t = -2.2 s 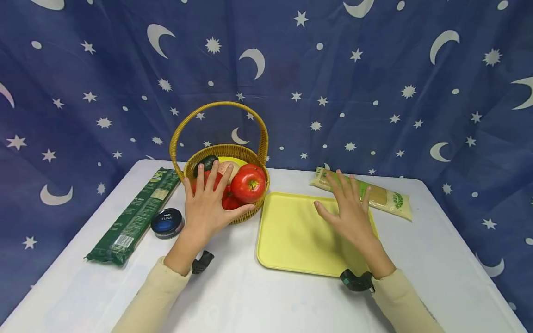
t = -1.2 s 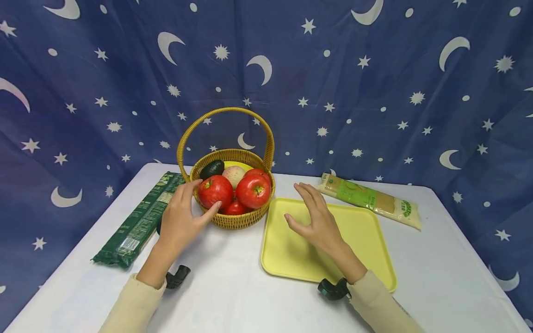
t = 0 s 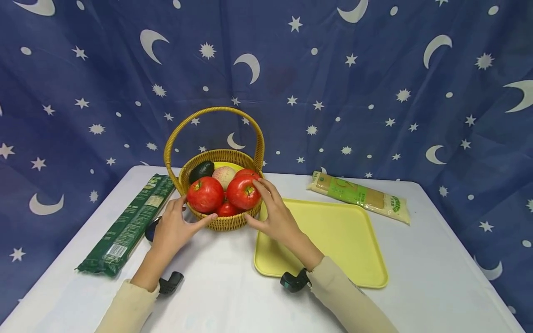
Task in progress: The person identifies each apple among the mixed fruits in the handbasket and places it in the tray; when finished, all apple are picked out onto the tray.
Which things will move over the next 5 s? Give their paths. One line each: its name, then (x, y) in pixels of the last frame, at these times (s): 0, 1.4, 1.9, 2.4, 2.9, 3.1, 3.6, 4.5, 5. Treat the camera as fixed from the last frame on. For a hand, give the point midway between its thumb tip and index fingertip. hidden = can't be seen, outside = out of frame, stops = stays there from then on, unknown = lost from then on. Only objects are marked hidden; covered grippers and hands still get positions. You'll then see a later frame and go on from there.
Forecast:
red apple: (243, 192) (243, 192) (244, 192) (249, 192) (260, 191) (265, 192) (280, 195) (280, 206) (278, 205)
right hand: (248, 198) (242, 192) (244, 192) (249, 192) (259, 190) (264, 191) (278, 194) (277, 203) (276, 203)

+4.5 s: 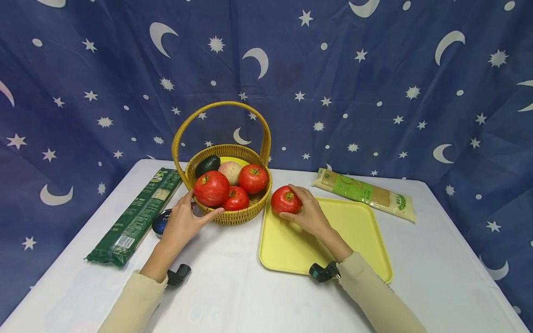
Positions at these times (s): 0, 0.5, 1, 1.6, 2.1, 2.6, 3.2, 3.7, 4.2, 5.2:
right hand: (283, 200) (282, 199) (284, 197) (280, 192) (270, 190) (251, 189) (226, 194) (213, 190) stops

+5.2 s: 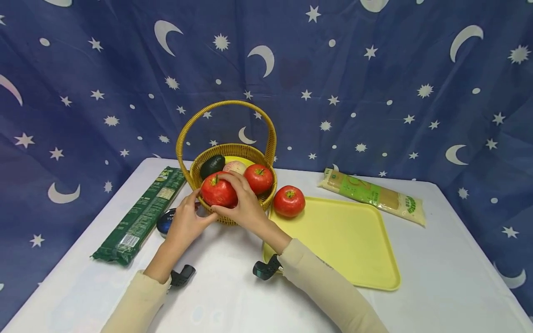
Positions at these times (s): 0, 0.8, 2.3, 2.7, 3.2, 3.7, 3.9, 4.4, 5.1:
red apple: (219, 191) (235, 193) (270, 199) (288, 192) (307, 193) (321, 197) (323, 199) (325, 203) (322, 208)
right hand: (213, 191) (231, 195) (270, 200) (289, 195) (307, 196) (320, 200) (322, 200) (322, 203) (320, 206)

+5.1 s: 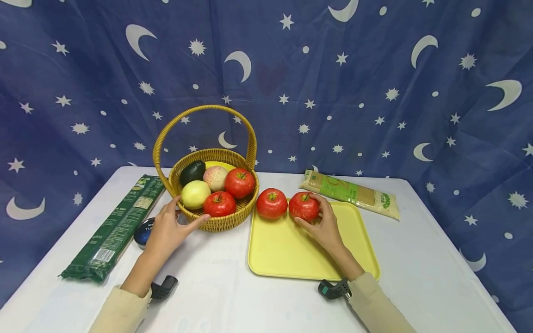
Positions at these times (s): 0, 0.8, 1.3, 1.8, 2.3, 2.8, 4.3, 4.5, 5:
right hand: (302, 206) (304, 207) (305, 205) (304, 197) (286, 198) (255, 207) (214, 201) stops

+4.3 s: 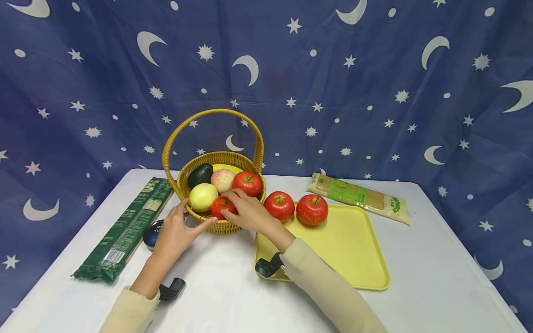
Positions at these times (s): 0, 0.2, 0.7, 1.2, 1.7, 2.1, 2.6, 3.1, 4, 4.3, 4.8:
red apple: (223, 209) (223, 209) (224, 207) (224, 207) (223, 205) (223, 204) (224, 202) (226, 201) (237, 201) (241, 203) (251, 210)
right hand: (221, 204) (219, 205) (219, 205) (219, 204) (218, 203) (218, 202) (220, 200) (224, 198) (238, 198) (243, 202) (254, 206)

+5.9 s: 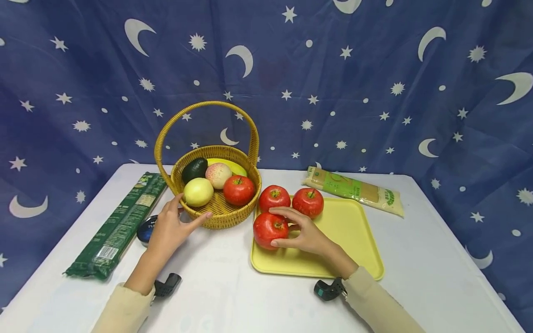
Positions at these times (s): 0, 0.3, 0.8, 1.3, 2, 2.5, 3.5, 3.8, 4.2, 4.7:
right hand: (270, 227) (274, 228) (272, 227) (274, 227) (278, 227) (277, 221) (248, 204) (237, 200) (231, 197) (238, 192)

